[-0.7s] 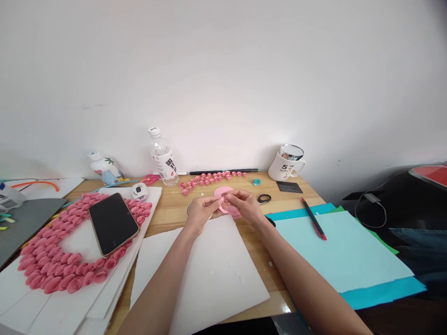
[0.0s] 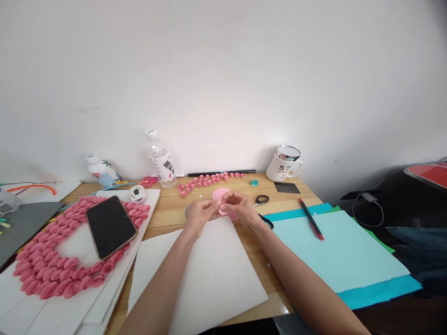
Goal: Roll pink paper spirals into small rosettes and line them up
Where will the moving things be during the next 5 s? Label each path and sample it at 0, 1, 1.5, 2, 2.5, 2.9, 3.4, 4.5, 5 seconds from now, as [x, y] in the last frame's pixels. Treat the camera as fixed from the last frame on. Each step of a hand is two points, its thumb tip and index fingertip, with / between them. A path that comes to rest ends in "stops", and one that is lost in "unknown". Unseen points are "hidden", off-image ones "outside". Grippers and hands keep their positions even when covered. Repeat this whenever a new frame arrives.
left hand: [229, 200]/[231, 207] [223, 199]/[222, 198] [227, 204]/[222, 193] [226, 203]/[223, 202] [223, 204]/[223, 202] [227, 202]/[225, 199] [224, 201]/[223, 199] [223, 205]/[226, 203] [225, 203]/[224, 196]

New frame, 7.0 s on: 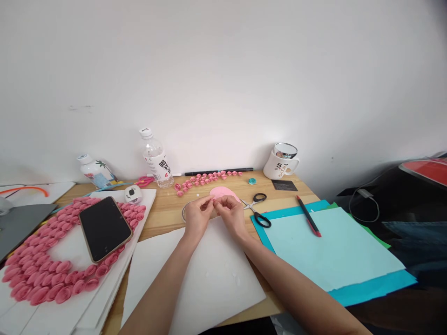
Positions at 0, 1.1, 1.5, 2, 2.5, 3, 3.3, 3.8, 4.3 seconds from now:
pink paper spiral rosette: [212, 201] [196, 195] [191, 195] [190, 195] [189, 195] [187, 195] [187, 195] [187, 196] [199, 200]
black-handled scissors: [256, 208] [256, 208] [256, 208] [256, 206] [256, 192] [217, 203] [208, 207] [202, 205] [241, 200]
white tape strip: hidden [205, 205] [202, 201] [200, 201] [200, 200] [198, 199] [197, 200] [197, 200] [206, 207]
left hand: [219, 201]/[221, 196] [206, 194]/[208, 189] [199, 192]/[200, 186] [198, 192]/[199, 187] [197, 193]/[198, 187] [195, 193]/[196, 188] [195, 193]/[196, 188] [194, 193]/[195, 187] [206, 198]/[209, 195]
right hand: [221, 200]/[220, 203] [215, 205]/[215, 192] [250, 197]/[237, 186] [270, 209]/[253, 199] [267, 196]/[255, 190] [226, 208]/[224, 200] [219, 216]/[221, 206] [219, 209]/[222, 206] [262, 203]/[250, 194]

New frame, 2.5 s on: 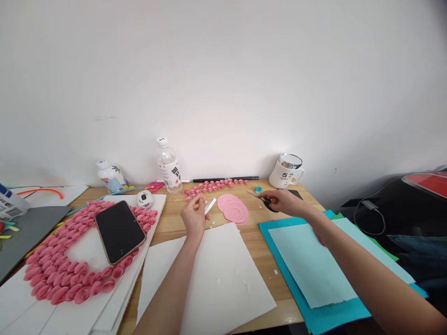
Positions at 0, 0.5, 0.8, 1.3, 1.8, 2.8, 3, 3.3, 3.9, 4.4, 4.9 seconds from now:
pink paper spiral rosette: [200, 200] [198, 200] [198, 200] [198, 201] [209, 205] [214, 203] [214, 202] [214, 202] [219, 203] stops
black-handled scissors: [265, 199] [233, 208] [228, 212] [226, 209] [256, 206] [268, 210] stops
left hand: [208, 198]/[209, 193] [206, 198]/[207, 193] [206, 198]/[206, 193] [206, 198]/[206, 193] [216, 204]/[219, 201] [219, 202]/[222, 198] [220, 202]/[222, 198] [220, 201]/[222, 200] [225, 204]/[228, 202] [227, 203]/[228, 200] [225, 201]/[226, 199]
right hand: [275, 203]/[263, 197] [236, 214]/[234, 206] [230, 222]/[232, 212] [230, 214]/[232, 211] [270, 210]/[258, 201] [256, 208]/[258, 212] [256, 206]/[258, 210] [256, 207]/[258, 211] [240, 203]/[242, 208] [232, 205]/[235, 210] [228, 203]/[233, 204]

